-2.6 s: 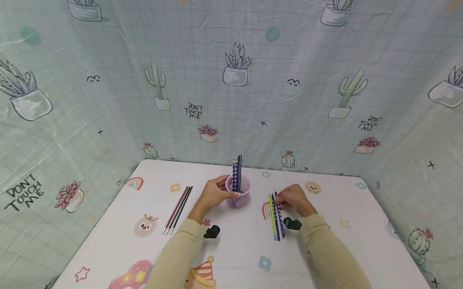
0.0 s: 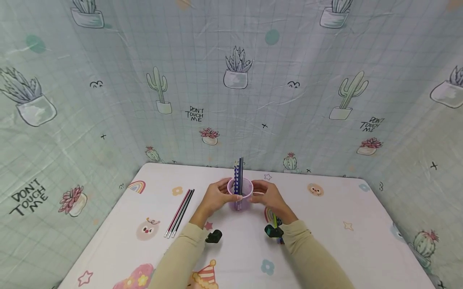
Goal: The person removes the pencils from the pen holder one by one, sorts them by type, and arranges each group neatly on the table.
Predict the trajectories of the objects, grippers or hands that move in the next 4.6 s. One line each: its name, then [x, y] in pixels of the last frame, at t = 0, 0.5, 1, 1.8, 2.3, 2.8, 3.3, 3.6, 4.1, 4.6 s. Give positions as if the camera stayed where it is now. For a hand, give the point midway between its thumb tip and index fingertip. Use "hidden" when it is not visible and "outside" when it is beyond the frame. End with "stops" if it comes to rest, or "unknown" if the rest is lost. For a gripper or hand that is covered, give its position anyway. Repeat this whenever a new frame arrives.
dark striped pencil with white eraser: [242, 181] [242, 181] [242, 181] [242, 181] [242, 181] [247, 181] [250, 182] [248, 177] [233, 166] [213, 178]
left hand: [236, 188] [236, 188] [236, 188] [234, 176] [242, 178] [247, 175] [253, 175] [248, 167] [231, 155] [212, 166]
right hand: [247, 192] [240, 192] stops

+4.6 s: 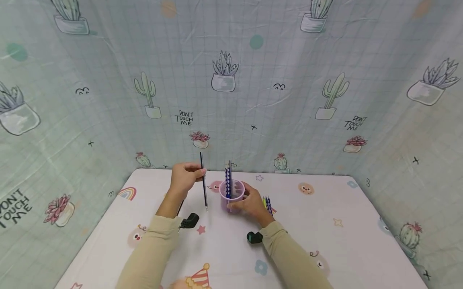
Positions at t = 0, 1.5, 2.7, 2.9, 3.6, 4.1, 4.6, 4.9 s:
dark striped pencil with white eraser: [204, 181] [179, 209] [177, 216] [177, 216] hidden hidden [178, 217] [178, 217]
left hand: [203, 169] [184, 200] [179, 205] [182, 200] [204, 190] [212, 189] [220, 190] [224, 190]

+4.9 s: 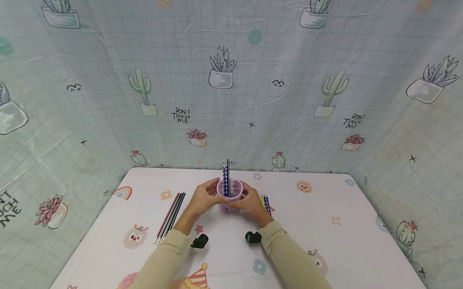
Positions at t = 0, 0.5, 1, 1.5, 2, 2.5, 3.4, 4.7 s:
blue pencil with white dots: hidden hidden [226, 183] [226, 183] [226, 183] [224, 185] [226, 178] [256, 162]
right hand: [228, 193] [229, 192] [231, 193] [245, 184] [237, 176] [222, 175] [223, 168] [255, 148]

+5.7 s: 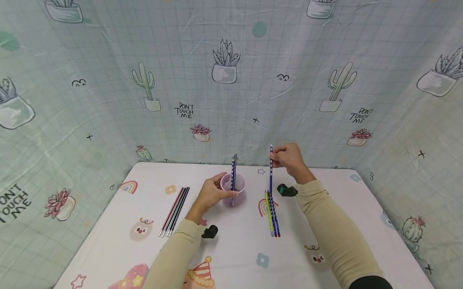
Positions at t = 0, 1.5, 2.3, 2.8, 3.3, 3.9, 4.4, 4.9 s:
blue pencil with white dots: [271, 171] [275, 186] [276, 194] [277, 205] [277, 214] [273, 208] [269, 200] [269, 200]
right hand: [269, 155] [271, 171] [271, 182] [272, 192] [272, 200] [272, 200] [263, 189] [243, 186]

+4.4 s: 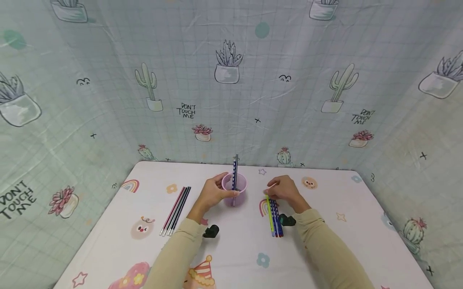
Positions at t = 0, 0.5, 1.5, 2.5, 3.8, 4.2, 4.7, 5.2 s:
blue pencil with white dots: [234, 179] [234, 179] [234, 179] [234, 179] [224, 168] [219, 166] [207, 177] [201, 184]
left hand: [231, 183] [232, 183] [232, 183] [232, 167] [222, 149] [218, 148] [209, 159] [204, 166]
right hand: [265, 190] [245, 187] [233, 187] stops

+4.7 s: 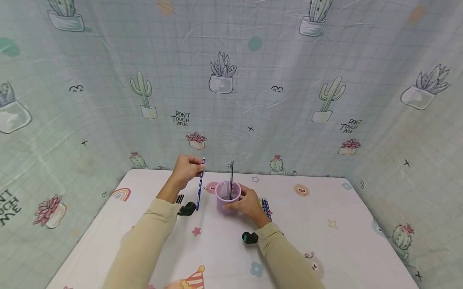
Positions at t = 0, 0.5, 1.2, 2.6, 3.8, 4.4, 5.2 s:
blue pencil with white dots: [200, 184] [195, 191] [213, 177] [228, 190] stops
dark striped pencil with white eraser: [231, 184] [231, 184] [231, 184] [232, 183] [227, 163] [206, 169] [189, 192]
left hand: [203, 166] [197, 173] [211, 161] [231, 172] [226, 151] [205, 156] [190, 179]

